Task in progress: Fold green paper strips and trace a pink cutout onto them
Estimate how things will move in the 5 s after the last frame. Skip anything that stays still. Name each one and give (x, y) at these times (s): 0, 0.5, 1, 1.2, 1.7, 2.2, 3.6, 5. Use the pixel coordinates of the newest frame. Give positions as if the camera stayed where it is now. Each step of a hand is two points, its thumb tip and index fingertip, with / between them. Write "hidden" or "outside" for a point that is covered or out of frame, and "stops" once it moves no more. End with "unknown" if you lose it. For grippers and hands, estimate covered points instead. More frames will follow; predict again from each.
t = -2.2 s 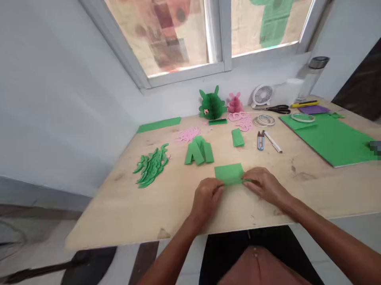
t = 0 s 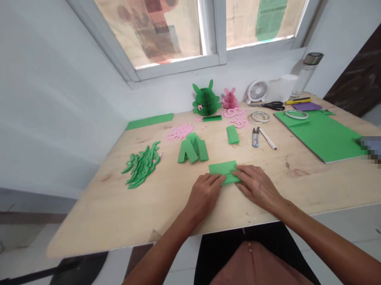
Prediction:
green paper strip: (224, 173) (226, 160) (220, 152) (221, 154) (221, 155) (232, 167) (232, 168) (230, 165)
left hand: (219, 185)/(226, 179) (220, 163)/(217, 144) (219, 152)/(220, 150) (219, 153)/(222, 154) (219, 153)/(219, 160) (231, 165)/(231, 170) (230, 165)/(229, 172) (229, 162)/(228, 169)
right hand: (238, 182)/(232, 175) (234, 164)/(230, 164) (224, 159)/(222, 166) (224, 161)/(226, 168) (226, 160)/(225, 165) (229, 156)/(234, 163) stops

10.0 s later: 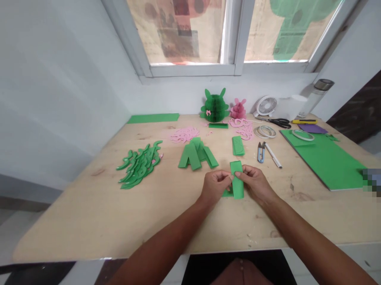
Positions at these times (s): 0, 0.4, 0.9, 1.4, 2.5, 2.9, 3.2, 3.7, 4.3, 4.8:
right hand: (235, 174)/(236, 175) (236, 173)/(237, 176) (238, 171)/(238, 175) (241, 169)/(241, 173) (240, 168)/(241, 174) (239, 170)/(241, 177) (238, 172)/(241, 178) (236, 173)/(239, 179) (236, 171)/(237, 180) (236, 171)/(240, 182)

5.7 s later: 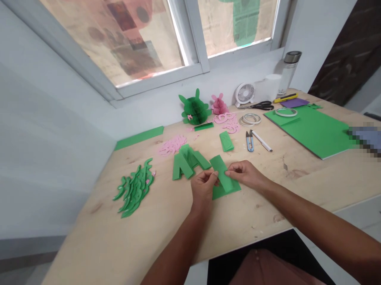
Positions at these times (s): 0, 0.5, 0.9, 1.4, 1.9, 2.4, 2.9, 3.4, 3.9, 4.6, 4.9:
green paper strip: (222, 174) (226, 175) (227, 173) (227, 170) (224, 169) (222, 168) (219, 167) (226, 165) stops
left hand: (218, 172)/(218, 177) (222, 172)/(221, 179) (224, 173)/(225, 177) (225, 175)/(225, 181) (222, 173)/(222, 180) (221, 172)/(219, 178) (218, 171)/(217, 177) (225, 175)/(224, 181) stops

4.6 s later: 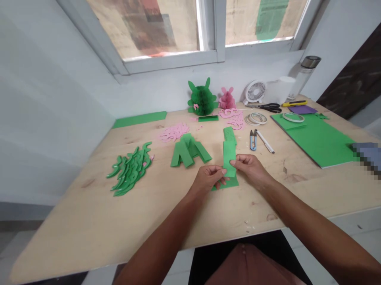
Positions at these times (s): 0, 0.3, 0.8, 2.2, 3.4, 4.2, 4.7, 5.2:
right hand: (229, 163)/(237, 168) (229, 162)/(238, 168) (229, 162)/(233, 167) (226, 168)/(228, 170) (228, 167)/(227, 170) (227, 167)/(227, 169) (226, 170)/(226, 171) (228, 167)/(230, 172)

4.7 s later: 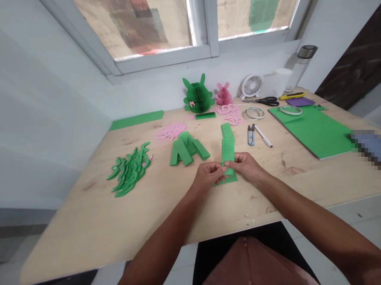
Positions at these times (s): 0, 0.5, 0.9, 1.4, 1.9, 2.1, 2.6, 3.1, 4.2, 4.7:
green paper strip: (228, 157) (228, 158) (227, 160) (223, 157) (221, 156) (220, 156) (218, 154) (216, 153) (220, 156) (223, 154)
left hand: (229, 166)/(225, 176) (230, 167)/(224, 177) (227, 166)/(223, 173) (222, 163)/(219, 171) (221, 163)/(217, 170) (219, 162)/(216, 168) (218, 161)/(214, 168) (217, 161)/(213, 166) (220, 163)/(216, 169) (228, 167)/(224, 173)
right hand: (224, 166)/(224, 167) (225, 163)/(227, 168) (224, 165)/(227, 168) (223, 165)/(232, 171) (224, 162)/(234, 170) (224, 163)/(232, 171) (222, 166)/(229, 173) (221, 167)/(227, 174) (224, 163)/(230, 170) (226, 158)/(230, 167)

